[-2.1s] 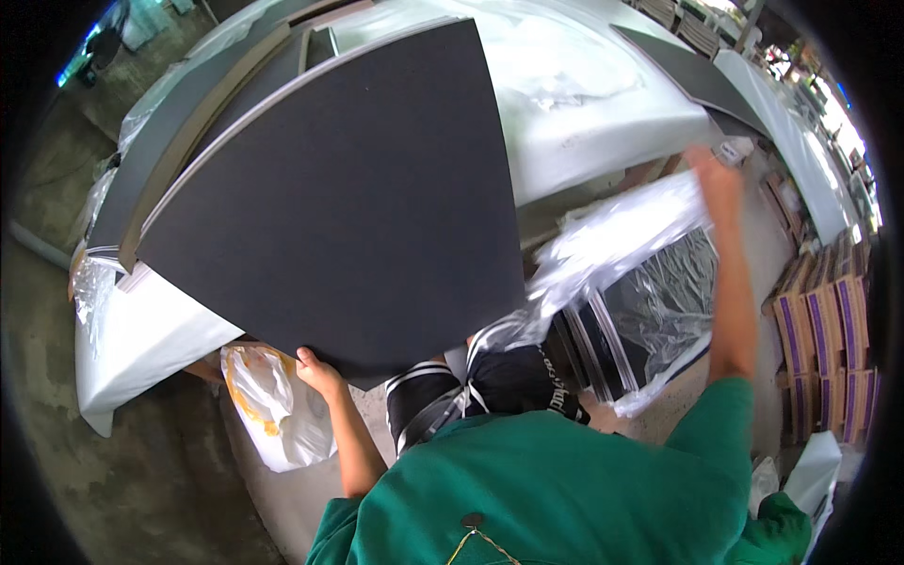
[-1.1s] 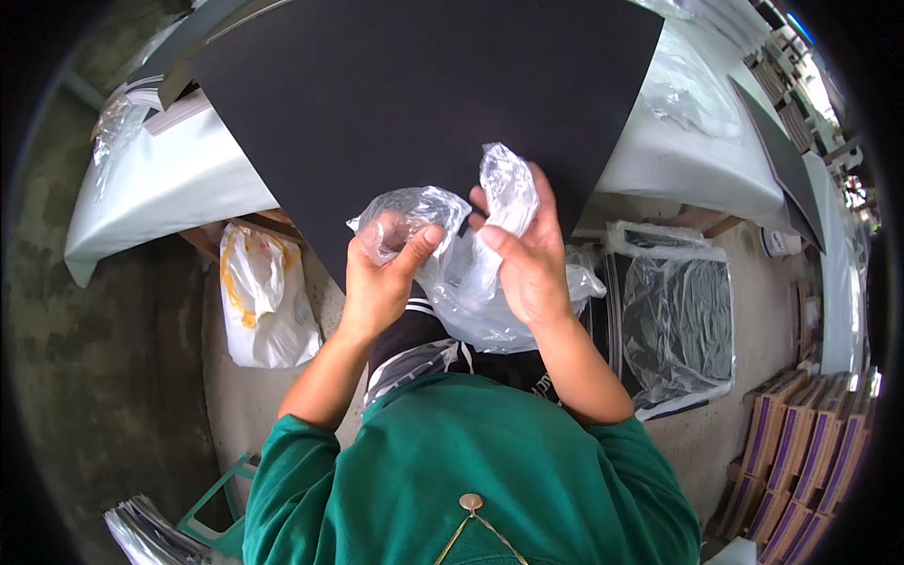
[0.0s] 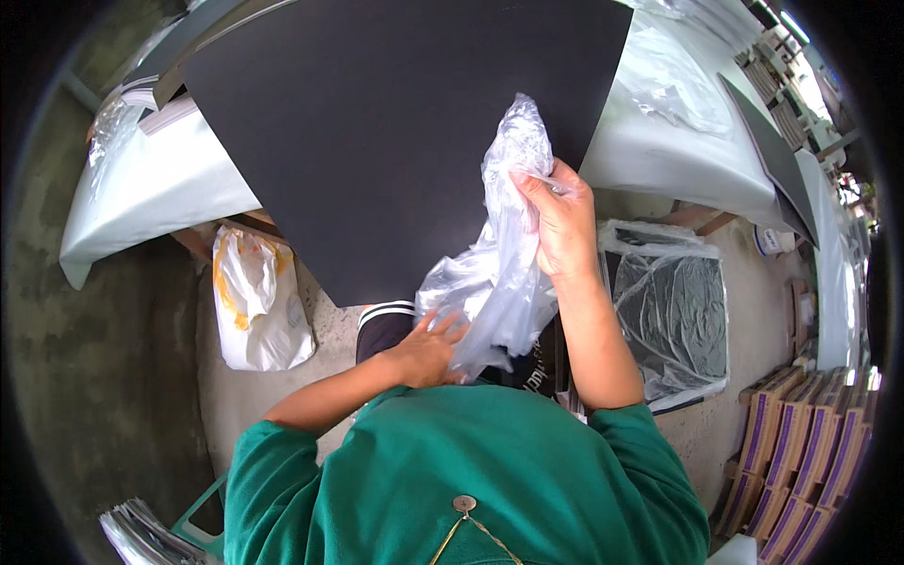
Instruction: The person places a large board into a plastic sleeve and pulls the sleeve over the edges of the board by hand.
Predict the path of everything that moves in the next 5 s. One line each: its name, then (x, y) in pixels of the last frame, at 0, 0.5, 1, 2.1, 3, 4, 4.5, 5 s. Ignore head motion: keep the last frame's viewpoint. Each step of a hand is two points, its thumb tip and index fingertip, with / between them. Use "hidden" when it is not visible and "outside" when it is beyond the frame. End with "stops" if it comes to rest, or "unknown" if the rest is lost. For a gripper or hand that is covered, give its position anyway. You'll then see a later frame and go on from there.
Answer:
clear plastic sleeve: (501, 261) (471, 276) (510, 271) (465, 264) (383, 213) (484, 248) (511, 258) (375, 161)
left hand: (463, 375)/(466, 337) (438, 196)/(445, 215) (479, 179)/(482, 200) (435, 168)/(446, 168) (271, 131)/(280, 118) (468, 226)/(461, 181) (440, 265)/(429, 246) (124, 230)/(131, 224)
right hand: (513, 177)/(515, 172) (501, 204)/(488, 193) (551, 180)/(548, 193) (484, 162)/(478, 175) (495, 200)/(486, 186) (589, 149)/(562, 128) (645, 158)/(614, 142) (622, 156)/(613, 143)

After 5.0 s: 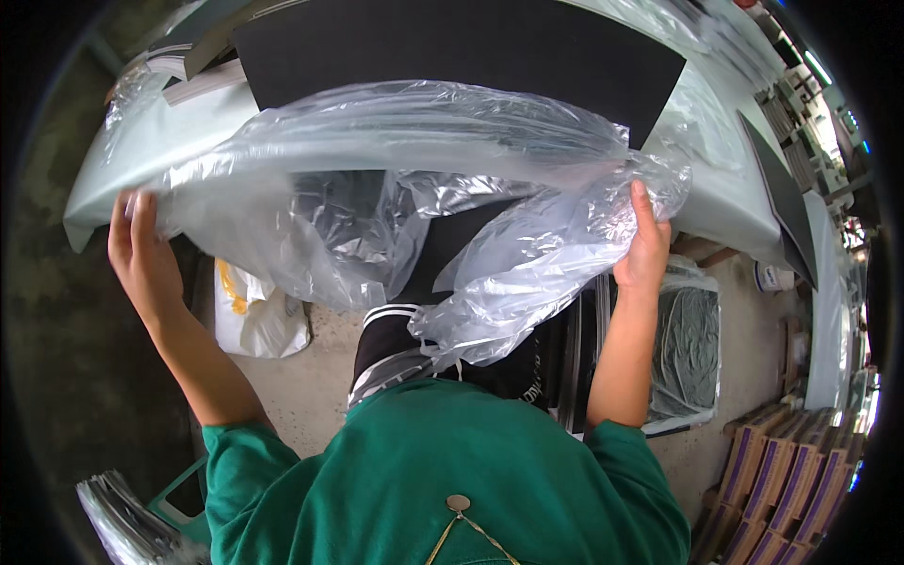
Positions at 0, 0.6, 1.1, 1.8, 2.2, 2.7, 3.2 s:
clear plastic sleeve: (410, 162) (471, 258) (444, 307) (466, 305) (493, 277) (525, 269) (524, 274)
left hand: (139, 196)/(147, 191) (468, 193)/(445, 148) (442, 336)/(439, 332) (461, 243)/(493, 268) (492, 265)/(490, 207) (560, 166)/(548, 189) (548, 141)/(545, 160)
right hand: (642, 187)/(634, 173) (521, 168)/(533, 149) (565, 205)/(565, 194) (538, 231)/(528, 214) (555, 211)/(557, 190) (594, 199)/(592, 181) (653, 171)/(635, 181)

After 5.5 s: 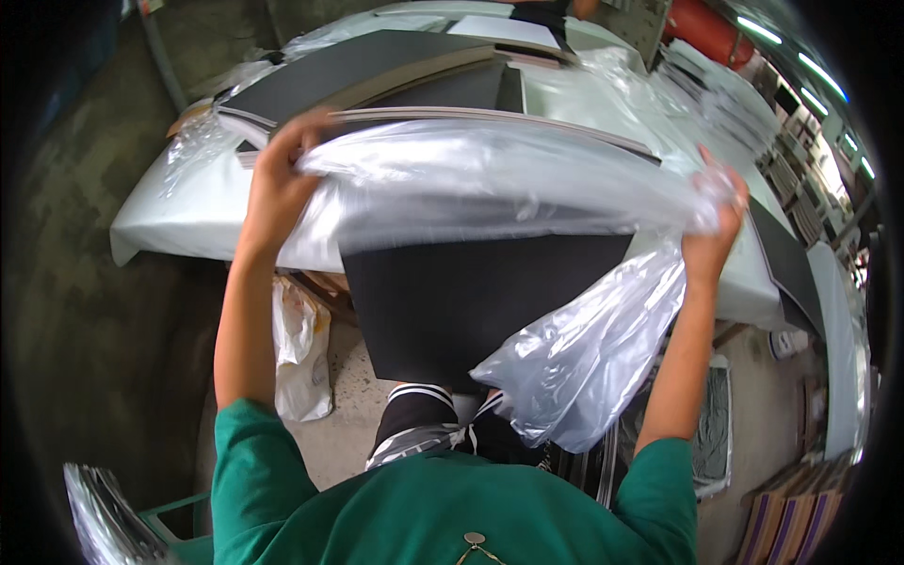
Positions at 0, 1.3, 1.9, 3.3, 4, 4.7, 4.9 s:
clear plastic sleeve: (494, 177) (531, 202) (467, 349) (458, 519) (471, 501) stops
clear plastic sleeve: (586, 353) (545, 428) (527, 443) (566, 378) (589, 308) (511, 318) (507, 324)
large black and white board: (473, 268) (506, 249) (467, 356) (458, 519) (471, 501) stops
left hand: (318, 172)/(333, 115) (316, 329)/(315, 334) (335, 366)/(358, 362) (376, 373)/(376, 375) (483, 324)/(474, 285) (467, 288)/(477, 290) (468, 295)/(475, 298)
right hand: (700, 187)/(697, 169) (611, 361)/(610, 366) (579, 410)/(575, 409) (555, 396)/(561, 395) (558, 257)/(492, 239) (516, 292)/(513, 266) (510, 298)/(504, 286)

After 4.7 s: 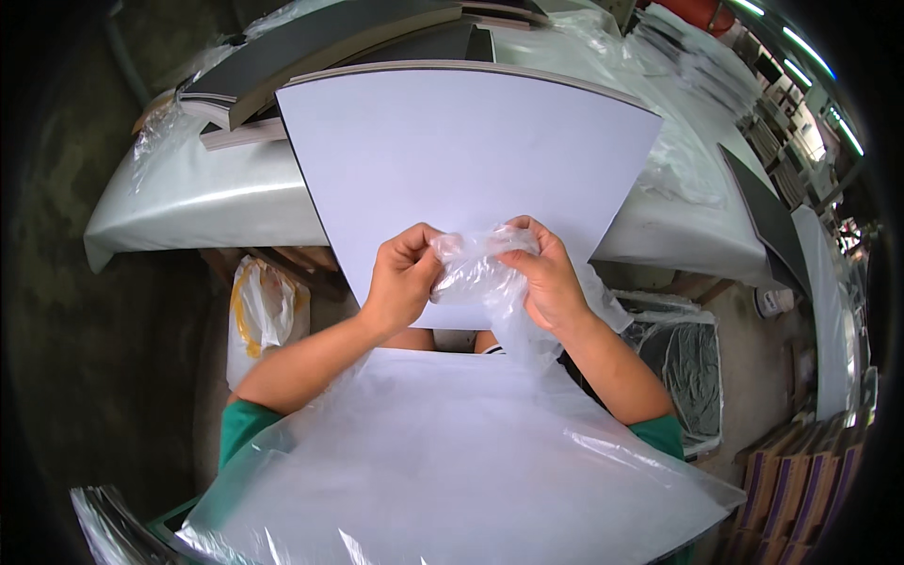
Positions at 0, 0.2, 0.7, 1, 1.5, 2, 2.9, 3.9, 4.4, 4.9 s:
clear plastic sleeve: (494, 275) (491, 281) (467, 289) (487, 294) (542, 315) (483, 285) (468, 252) (474, 180) (466, 255) (443, 429)
clear plastic sleeve: hidden hidden hidden hidden hidden hidden (558, 333) (576, 318) (585, 375) hidden
large black and white board: (466, 177) (466, 177) (466, 177) (466, 177) (466, 177) (466, 177) (466, 177) (475, 220) (471, 274) (444, 429)
left hand: (447, 247)/(458, 248) (448, 253)/(455, 257) (424, 265)/(443, 272) (345, 233)/(383, 253) (383, 340)/(401, 324) (304, 236)/(333, 234) (272, 218)/(290, 196) (277, 230)/(293, 227) (323, 314)/(319, 317) (329, 330)/(332, 323)
right hand: (499, 248)/(493, 221) (493, 254)/(486, 242) (504, 288)/(495, 287) (571, 298)/(567, 301) (655, 253)/(635, 242) (610, 279)/(594, 279) (672, 234)/(676, 207) (673, 223)/(661, 217) (615, 317)/(607, 317) (616, 341)/(609, 331)

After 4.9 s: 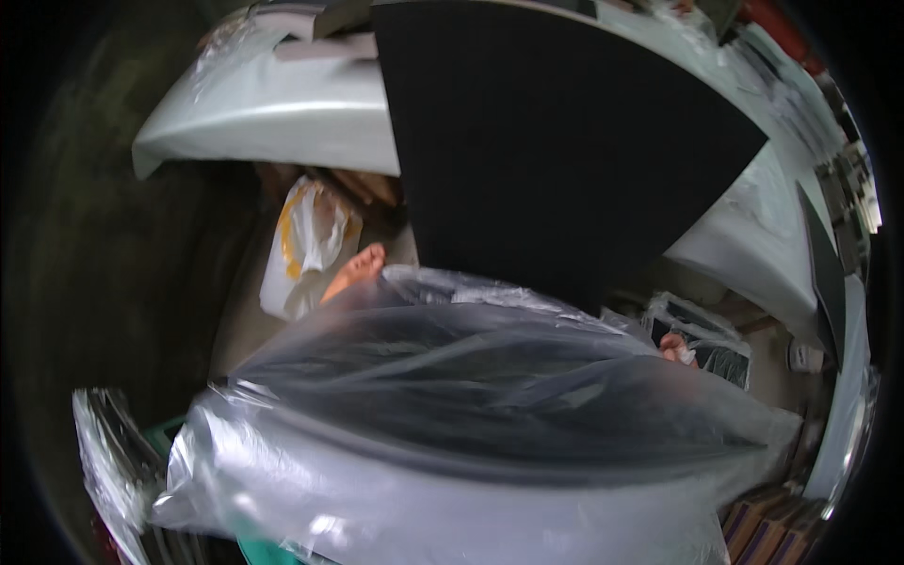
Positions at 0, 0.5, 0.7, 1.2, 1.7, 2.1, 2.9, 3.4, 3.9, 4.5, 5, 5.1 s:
clear plastic sleeve: (473, 388) (456, 413) (453, 430) (374, 310) (496, 385) (560, 144) (559, 154) (549, 157) (483, 348) (546, 433) stops
clear plastic sleeve: hidden hidden hidden hidden hidden (595, 325) (598, 330) (599, 334) (693, 291) (621, 274) (587, 256) (587, 261)
large black and white board: (473, 388) (458, 427) (457, 443) (415, 326) (511, 396) (548, 164) (546, 164) (549, 157) (482, 348) (546, 433) stops
left hand: (378, 261)/(382, 255) (403, 254)/(401, 257) (346, 233)/(369, 230) (106, 190)/(178, 92) (292, 307)/(300, 294) (335, 116)/(338, 78) (399, 199)/(396, 195) (414, 263)/(410, 261) (384, 247)/(383, 241) (567, 215)/(567, 235) (554, 217)/(547, 241) (546, 198)/(543, 225)
right hand: (664, 344)/(659, 332) (618, 311)/(617, 305) (614, 325)/(615, 313) (632, 296)/(632, 290) (637, 289)/(638, 282) (640, 282)/(642, 282) (646, 277)/(647, 278) (610, 309)/(610, 307) (692, 275)/(697, 267) (610, 228)/(569, 193) (606, 225)/(613, 225) (619, 237)/(632, 244)

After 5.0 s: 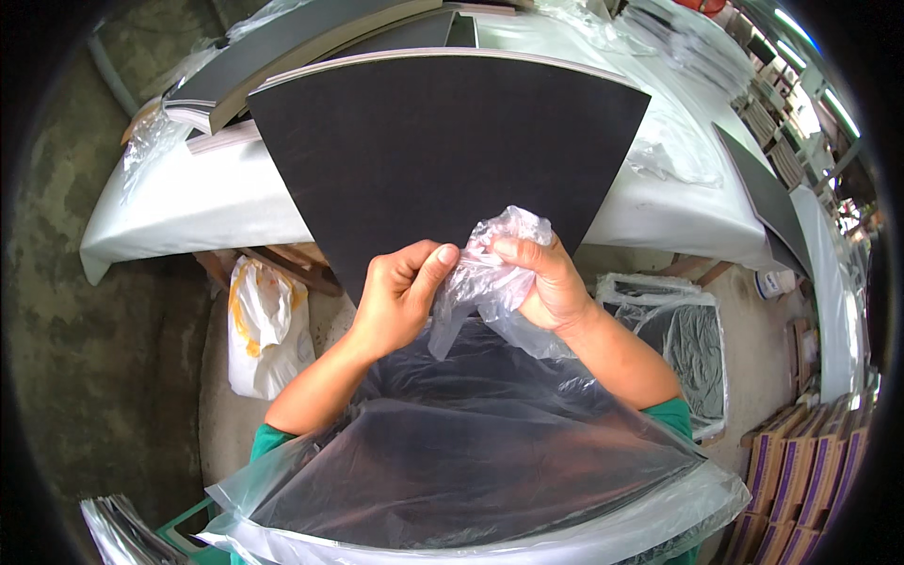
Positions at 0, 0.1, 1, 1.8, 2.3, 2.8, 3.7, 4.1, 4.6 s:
clear plastic sleeve: (492, 275) (490, 280) (501, 294) (440, 241) (448, 250) (382, 65) (454, 317) (507, 423) (507, 423)
large black and white board: (445, 162) (445, 162) (445, 162) (445, 162) (445, 162) (445, 162) (450, 318) (488, 420) (488, 420)
left hand: (450, 249)/(453, 272) (435, 236)/(444, 259) (322, 248)/(337, 236) (267, 233)/(286, 213) (271, 214)/(300, 208) (246, 127)/(262, 68) (341, 319)/(346, 322) (316, 303)/(310, 300) (302, 252)/(297, 257)
right hand: (501, 241)/(507, 239) (513, 250)/(529, 252) (650, 213)/(642, 219) (578, 297)/(554, 285) (591, 293)/(569, 263) (669, 134)/(672, 90) (551, 315)/(547, 312) (659, 191)/(671, 185) (652, 140)/(657, 135)

